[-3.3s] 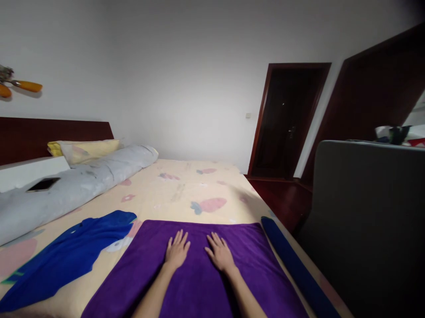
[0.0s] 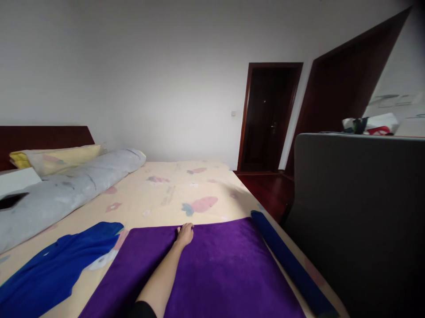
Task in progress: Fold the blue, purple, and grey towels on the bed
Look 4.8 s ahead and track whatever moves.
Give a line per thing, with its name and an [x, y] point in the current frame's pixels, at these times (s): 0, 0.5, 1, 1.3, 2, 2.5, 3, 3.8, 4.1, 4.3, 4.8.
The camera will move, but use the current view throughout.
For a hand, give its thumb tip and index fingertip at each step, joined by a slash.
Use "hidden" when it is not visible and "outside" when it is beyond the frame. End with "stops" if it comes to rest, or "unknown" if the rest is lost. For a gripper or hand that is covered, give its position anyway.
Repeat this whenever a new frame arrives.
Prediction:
purple towel: [196, 269] [193, 264] [188, 264] [190, 259] [185, 237] [187, 238] [182, 240] [186, 219] [185, 203] [183, 199] [186, 257]
left hand: [196, 231]/[193, 226] [196, 223]/[193, 219] [171, 197]/[172, 196] [148, 193]/[147, 192] [132, 198]/[134, 195] [131, 198]/[129, 200] [131, 194]/[127, 204] [140, 180]/[141, 185] [142, 171]/[144, 177] [135, 184]/[141, 190] [147, 283]/[140, 290]

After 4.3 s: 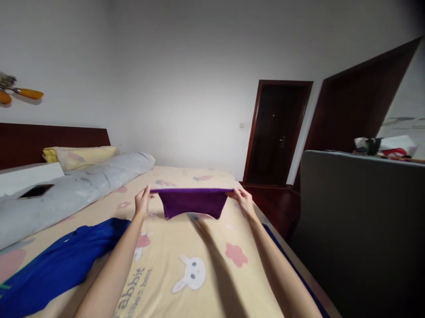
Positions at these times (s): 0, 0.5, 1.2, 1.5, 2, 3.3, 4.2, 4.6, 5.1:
purple towel: [194, 201] [194, 254] [192, 276] [192, 267] stops
left hand: [151, 184]/[155, 190] [153, 279]/[146, 284] [137, 309]/[136, 308] [188, 295]/[194, 272] [166, 297]/[164, 275] [186, 276]/[190, 255] [183, 256]/[187, 241] [168, 238]/[168, 230] [182, 237]/[181, 229]
right hand: [235, 188]/[231, 191] [240, 279]/[242, 287] [244, 309]/outside [195, 292]/[191, 271] [219, 299]/[224, 277] [193, 273]/[193, 256] [191, 252]/[187, 239] [213, 238]/[216, 230] [197, 240]/[198, 231]

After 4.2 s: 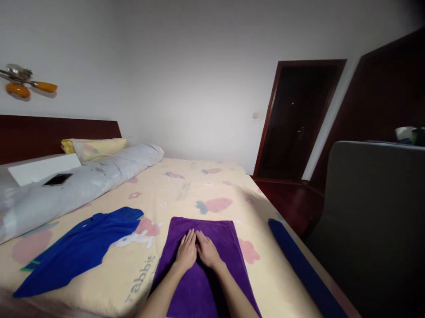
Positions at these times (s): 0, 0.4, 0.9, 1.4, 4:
left hand: [192, 248]/[196, 234] [178, 229]/[177, 221] [191, 229]/[190, 221] [186, 242]/[187, 228] [152, 284]/[152, 278]
right hand: [200, 244]/[196, 232] [223, 232]/[226, 224] [206, 233]/[207, 224] [220, 245]/[221, 233] [254, 290]/[250, 294]

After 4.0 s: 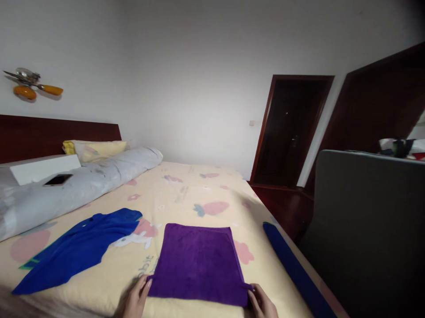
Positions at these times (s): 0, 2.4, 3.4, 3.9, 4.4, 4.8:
left hand: [150, 283]/[150, 278] [151, 281]/[155, 270] [162, 291]/[170, 268] [150, 284]/[167, 271] [152, 273]/[159, 259] [180, 275]/[189, 256]
right hand: [248, 288]/[245, 293] [244, 284]/[244, 293] [233, 295]/[228, 273] [241, 288]/[235, 277] [240, 272]/[238, 265] [212, 275]/[206, 257]

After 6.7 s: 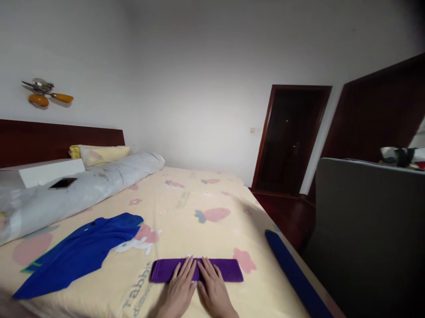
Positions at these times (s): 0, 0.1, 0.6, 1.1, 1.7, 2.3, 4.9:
purple towel: [197, 269] [197, 269] [196, 269] [197, 258] [238, 253] [267, 226] [283, 281]
plain blue towel: [82, 249] [82, 249] [82, 249] [82, 249] [82, 249] [82, 249] [139, 264]
left hand: [192, 282]/[197, 261] [185, 283]/[192, 262] [160, 283]/[167, 262] [160, 286]/[167, 265] outside/[205, 292] outside/[204, 295] [163, 235]/[159, 240]
right hand: [201, 283]/[197, 262] [207, 282]/[202, 261] [236, 279]/[224, 263] [231, 237]/[225, 233] [244, 219]/[237, 217] [273, 189]/[269, 186] outside/[263, 310]

